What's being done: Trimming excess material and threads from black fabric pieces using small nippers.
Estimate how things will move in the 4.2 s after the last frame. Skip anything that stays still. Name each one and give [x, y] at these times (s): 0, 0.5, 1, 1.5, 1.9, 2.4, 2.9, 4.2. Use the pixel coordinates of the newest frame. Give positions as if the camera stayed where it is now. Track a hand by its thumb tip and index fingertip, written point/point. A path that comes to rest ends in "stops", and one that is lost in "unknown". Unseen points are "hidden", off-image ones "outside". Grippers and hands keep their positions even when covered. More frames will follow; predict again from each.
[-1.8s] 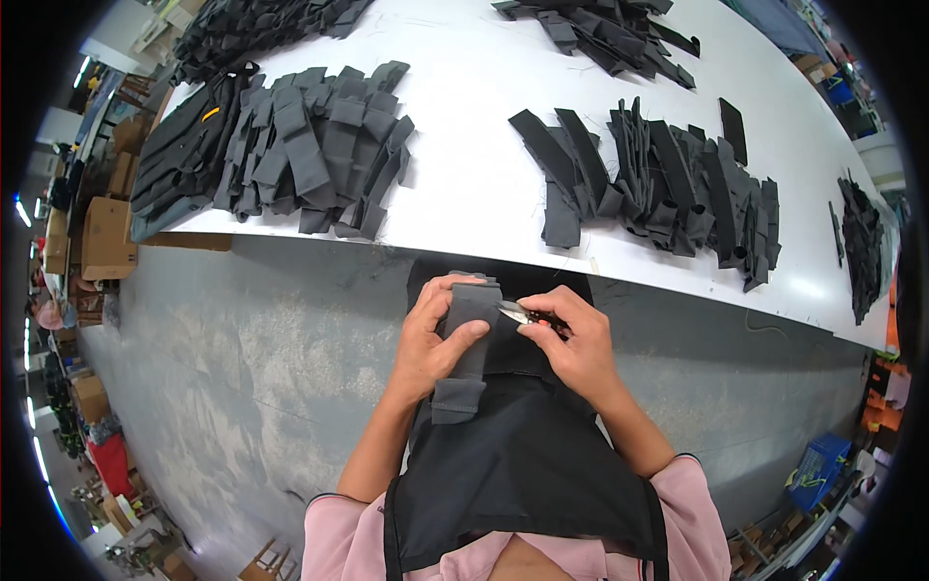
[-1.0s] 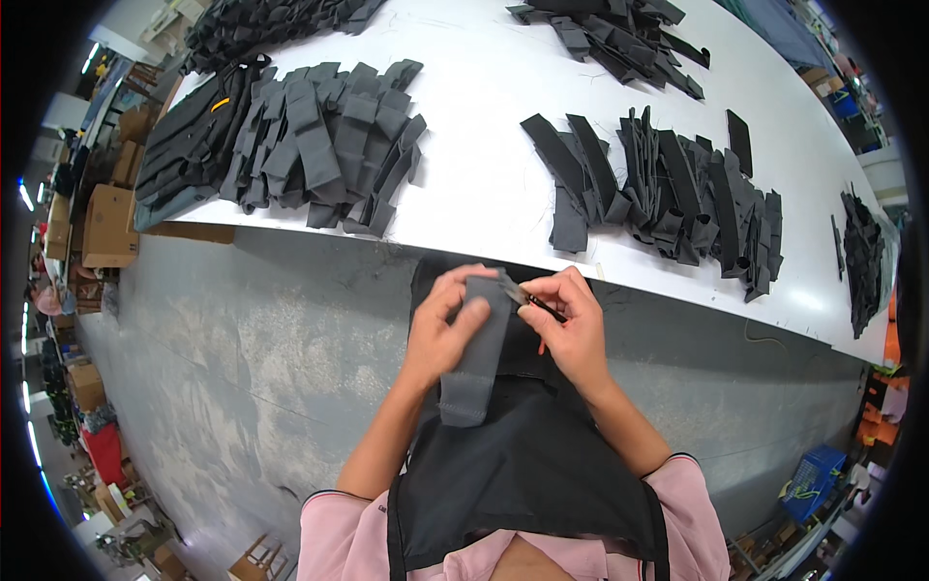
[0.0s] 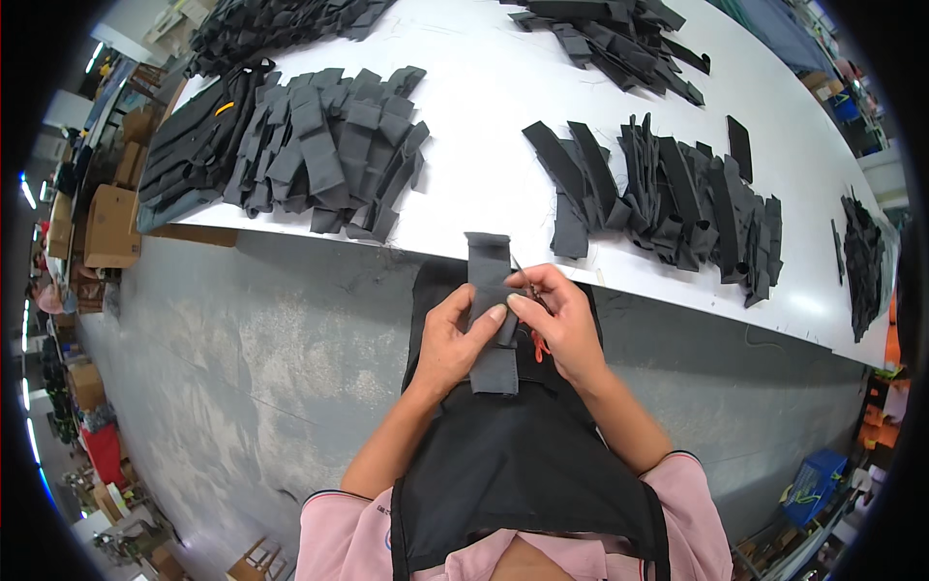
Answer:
small thread nippers: [528, 289] [529, 304] [523, 310] [524, 311] [523, 310] [521, 316] [545, 311] [524, 339]
dark grey fabric strip: [492, 312] [489, 319] [490, 321] [492, 325] [492, 324] [493, 321] [476, 316] [479, 327]
left hand: [503, 317]/[496, 314] [495, 307]/[493, 302] [498, 312]/[495, 315] [503, 316]/[497, 318] [504, 320]/[491, 318] [505, 321]/[489, 319] [476, 296]/[486, 305] [468, 297]/[473, 306]
right hand: [510, 300]/[512, 283] [531, 311]/[535, 290] [523, 318]/[527, 291] [523, 319]/[527, 298] [522, 318]/[527, 297] [519, 318]/[523, 303] [536, 323]/[543, 299] [522, 345]/[527, 328]

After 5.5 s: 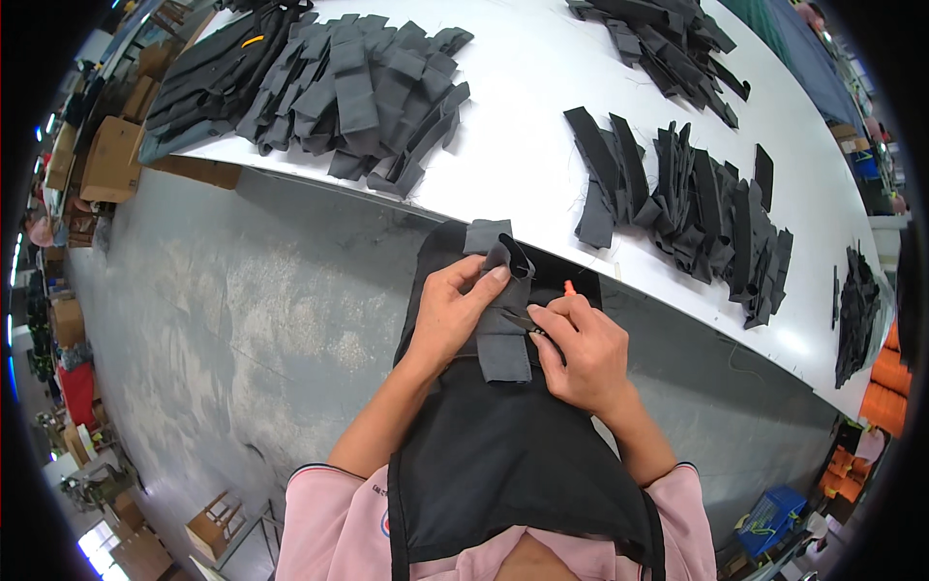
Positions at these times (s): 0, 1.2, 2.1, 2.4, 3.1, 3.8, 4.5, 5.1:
small thread nippers: [531, 328] [536, 333] [548, 335] [542, 333] [537, 335] [556, 332] hidden hidden
dark grey fabric strip: [502, 302] [510, 311] [513, 312] [512, 313] [513, 320] [508, 254] hidden hidden
left hand: [503, 266]/[503, 281] [509, 279]/[503, 300] [515, 279]/[514, 298] [515, 281]/[520, 291] [519, 289]/[521, 300] [501, 260]/[511, 251] [694, 245]/[690, 228] [806, 451]/[832, 296]
right hand: [542, 334]/[540, 310] [543, 343]/[539, 322] [550, 347]/[549, 322] [546, 344]/[549, 325] [541, 347]/[545, 328] [544, 348]/[554, 313] [603, 248]/[594, 258] [587, 227]/[576, 233]

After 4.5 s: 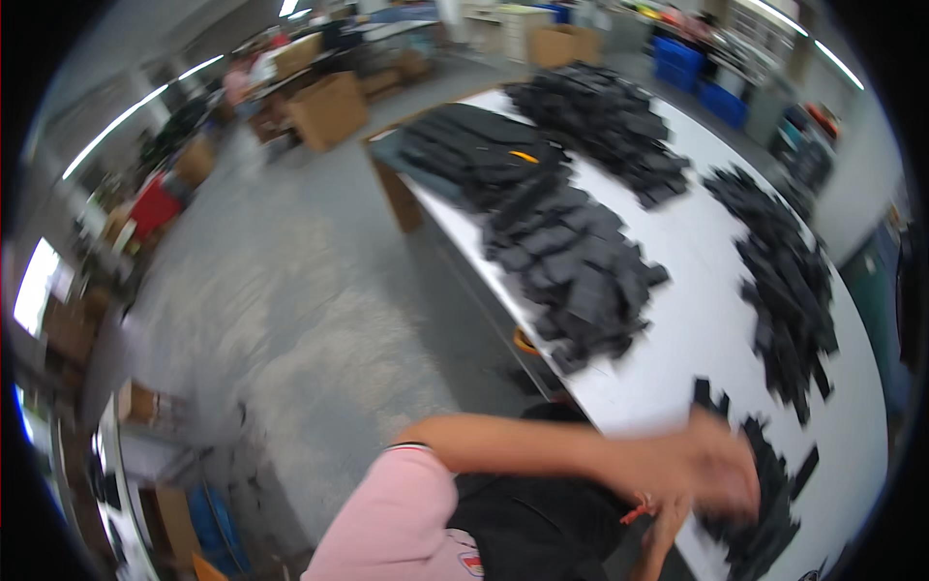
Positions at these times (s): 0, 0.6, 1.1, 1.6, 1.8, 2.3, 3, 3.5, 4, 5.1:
small thread nippers: hidden hidden hidden hidden hidden hidden [697, 463] [655, 474] [634, 470] [629, 481]
black and grey fabric strip: [715, 431] [715, 431] [715, 431] [715, 431] [715, 431] [723, 423] [746, 423] [690, 460] [671, 484] [626, 480]
left hand: [727, 479]/[728, 475] [743, 547]/[770, 506] [747, 580]/[808, 520] outside/[702, 576] [568, 453]/[556, 451] [449, 459]/[440, 462] [648, 442]/[654, 440] [641, 457]/[649, 433] [614, 499]/[636, 452] [611, 436]/[603, 460]
right hand: [658, 482]/[648, 487] [659, 463]/[649, 464] [654, 470]/[645, 470] [675, 475]/[672, 474] [684, 446]/[677, 442] [688, 438]/[711, 435] [714, 445]/[725, 428] [636, 475]/[648, 448] [619, 470]/[637, 448] [615, 488]/[614, 475]

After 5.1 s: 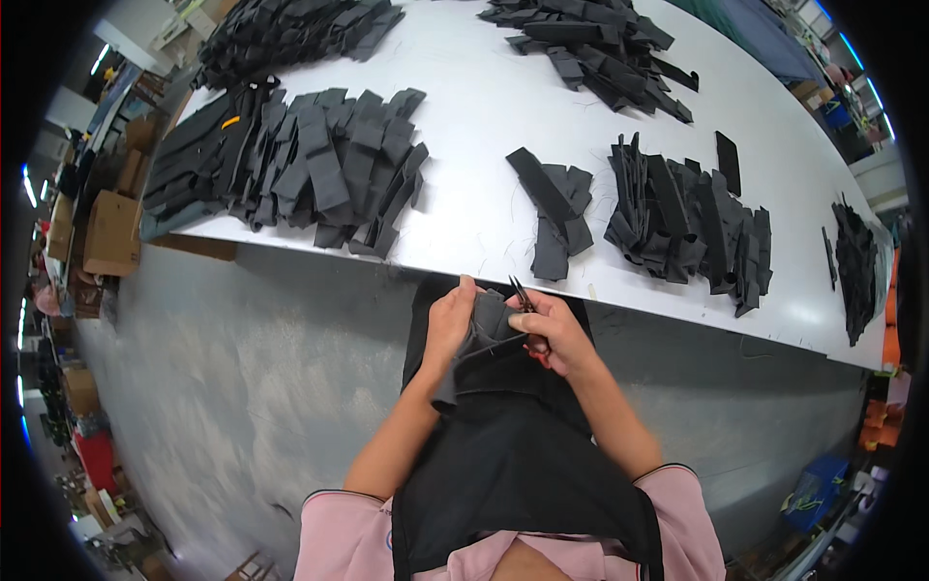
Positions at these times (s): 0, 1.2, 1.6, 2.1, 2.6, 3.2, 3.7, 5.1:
small thread nippers: [527, 306] [500, 342] [497, 346] [494, 352] [491, 346] [491, 348] [491, 350] [501, 331]
black and grey fabric strip: [478, 334] [459, 372] [451, 380] [448, 379] [445, 381] [446, 381] [448, 380] [463, 306]
left hand: [466, 279]/[485, 303] [463, 290]/[489, 328] [466, 295]/[490, 340] [464, 297]/[493, 336] [463, 298]/[488, 336] [469, 299]/[485, 342] [469, 299]/[494, 335] [486, 335]/[463, 297]
right hand: [515, 325]/[507, 311] [520, 339]/[509, 327] [510, 349]/[506, 349] [522, 352]/[510, 344] [502, 356]/[491, 339] [511, 361]/[499, 351] [515, 356]/[497, 344] [517, 350]/[509, 326]

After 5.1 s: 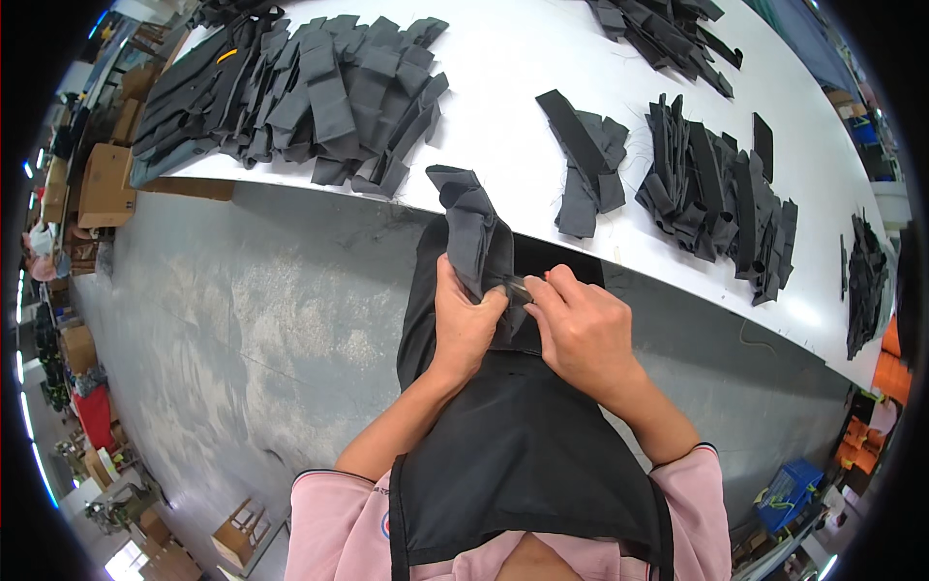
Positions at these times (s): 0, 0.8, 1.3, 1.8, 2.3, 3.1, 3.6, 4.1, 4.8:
small thread nippers: [521, 288] [520, 262] [512, 319] [496, 330] [494, 330] [493, 291] [545, 291] [536, 293] [528, 297]
black and grey fabric strip: [479, 254] [476, 241] [457, 243] [460, 249] [459, 249] [458, 234] [460, 242] [467, 243] [474, 253]
left hand: [502, 289]/[479, 244] [493, 250]/[491, 222] [412, 223]/[468, 196] [416, 223]/[482, 211] [418, 223]/[482, 214] [430, 236]/[478, 216] [434, 239]/[470, 227] [444, 240]/[475, 232] [450, 245]/[484, 235]
right hand: [537, 310]/[532, 282] [508, 271]/[514, 252] [511, 329]/[516, 307] [494, 342]/[499, 317] [495, 338]/[499, 317] [497, 297]/[498, 275] [539, 297]/[546, 276] [533, 301]/[540, 280] [531, 306]/[534, 287]

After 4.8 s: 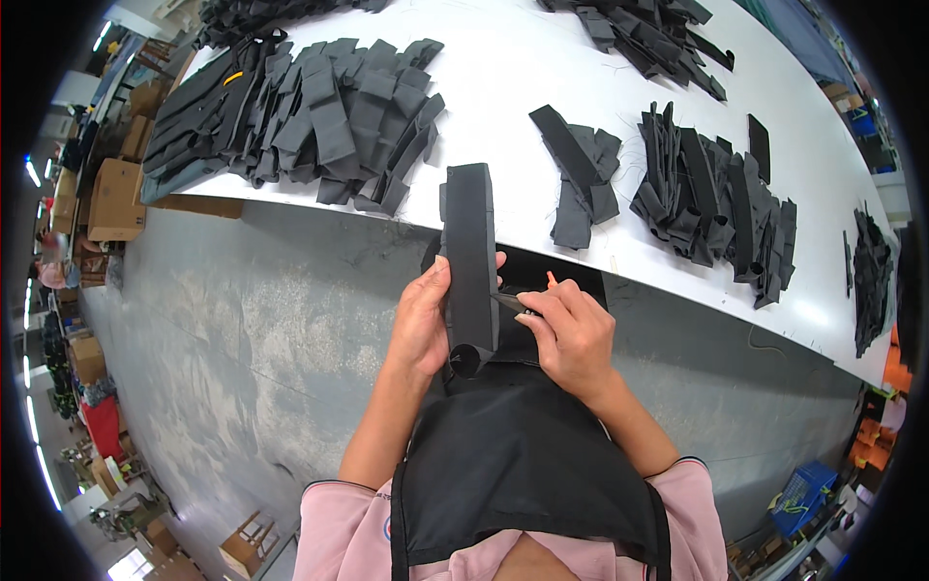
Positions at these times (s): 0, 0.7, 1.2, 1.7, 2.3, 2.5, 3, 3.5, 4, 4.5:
black and grey fabric strip: [470, 266] [502, 275] [465, 244] [469, 251] [465, 252] [471, 248] [440, 252] [426, 262] [431, 256] [427, 251]
left hand: [447, 259]/[480, 249] [477, 282]/[500, 275] [443, 250]/[475, 238] [441, 256]/[474, 245] [437, 259]/[470, 246] [440, 258]/[471, 246] [428, 254]/[458, 247] [404, 269]/[438, 255] [401, 263]/[430, 247] [400, 261]/[431, 243]
right hand: [526, 315]/[528, 297] [508, 283]/[509, 252] [760, 531]/[809, 503] unknown

